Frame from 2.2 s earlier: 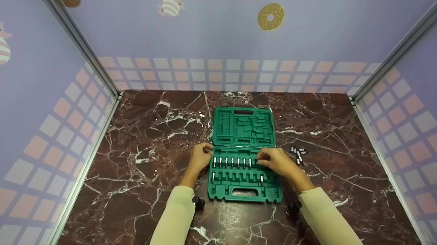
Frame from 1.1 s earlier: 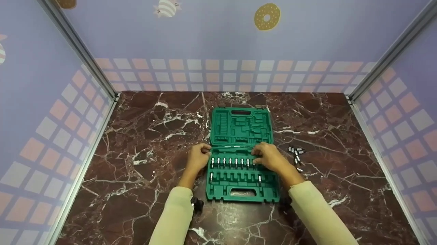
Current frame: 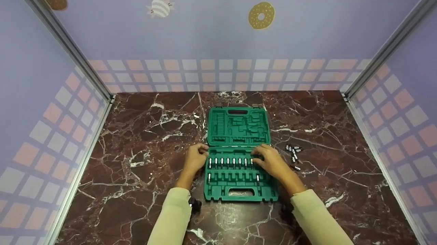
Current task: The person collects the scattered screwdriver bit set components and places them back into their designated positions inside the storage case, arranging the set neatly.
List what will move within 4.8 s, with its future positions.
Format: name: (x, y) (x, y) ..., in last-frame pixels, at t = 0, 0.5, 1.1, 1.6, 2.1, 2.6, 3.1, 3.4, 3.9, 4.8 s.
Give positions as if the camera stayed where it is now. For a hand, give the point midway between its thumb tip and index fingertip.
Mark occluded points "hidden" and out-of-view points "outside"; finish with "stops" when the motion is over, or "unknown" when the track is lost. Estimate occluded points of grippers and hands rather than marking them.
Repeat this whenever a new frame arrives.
chrome socket with dark screwdriver bit: (296, 168) (296, 168) (296, 168) (296, 168) (296, 168) (297, 168) (297, 167) (295, 165) (285, 162) (265, 160)
right hand: (249, 155) (266, 149) (289, 147) (294, 158) (294, 165) (293, 166) (293, 165) (291, 163) (280, 160) (261, 158)

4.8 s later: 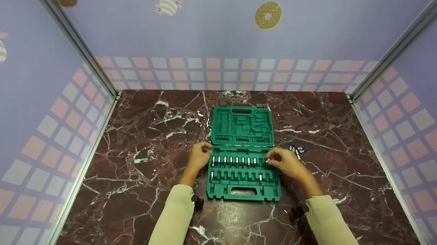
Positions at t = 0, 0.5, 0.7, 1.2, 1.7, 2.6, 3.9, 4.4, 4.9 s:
right hand: (264, 158) (259, 158) (258, 157) (257, 156) (256, 155) (260, 154) (297, 149) (296, 153) (296, 154)

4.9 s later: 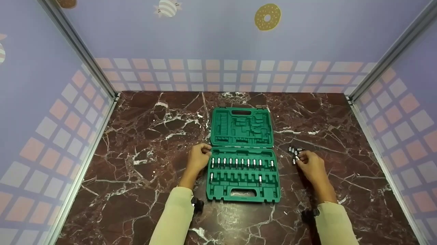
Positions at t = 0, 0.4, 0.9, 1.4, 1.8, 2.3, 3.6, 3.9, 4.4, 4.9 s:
chrome socket with dark screwdriver bit: (298, 158) (298, 157) (299, 156) (299, 154) (291, 152) (278, 156) (266, 162) stops
right hand: (296, 155) (296, 155) (296, 153) (296, 151) (287, 149) (274, 154) (262, 158) stops

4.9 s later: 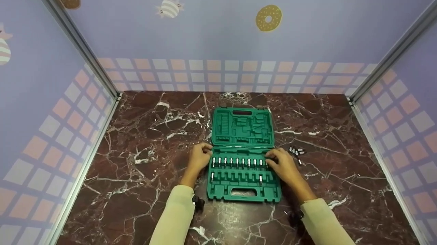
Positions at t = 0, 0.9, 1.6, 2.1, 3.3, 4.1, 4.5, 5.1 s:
chrome socket with dark screwdriver bit: (300, 163) hidden (300, 162) (300, 162) (293, 158) (264, 156) (247, 160) (227, 169)
right hand: (263, 155) (295, 151) (296, 158) (297, 159) (289, 156) (260, 154) (243, 158) (223, 168)

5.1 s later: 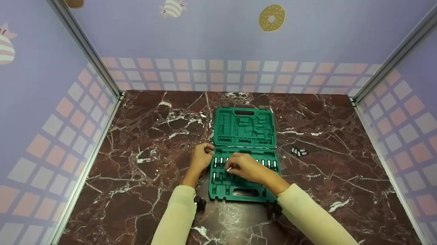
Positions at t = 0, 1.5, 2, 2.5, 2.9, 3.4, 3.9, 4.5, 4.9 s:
chrome socket with dark screwdriver bit: (229, 169) (221, 176) stops
right hand: (225, 168) (217, 169) (217, 169) (218, 169) (217, 169) (219, 167) (229, 161) (255, 153) (277, 148)

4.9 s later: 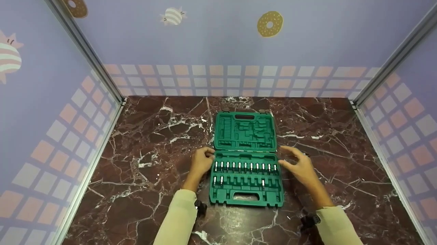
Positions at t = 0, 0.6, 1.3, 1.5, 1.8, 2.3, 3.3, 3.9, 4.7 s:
chrome socket with dark screwdriver bit: (305, 157) (305, 157) (305, 157) (305, 157) (305, 157) (305, 157) (305, 157) (299, 154) (278, 158)
right hand: (277, 151) (298, 151) (302, 154) (301, 155) (301, 155) (301, 155) (301, 153) (297, 152) (274, 156)

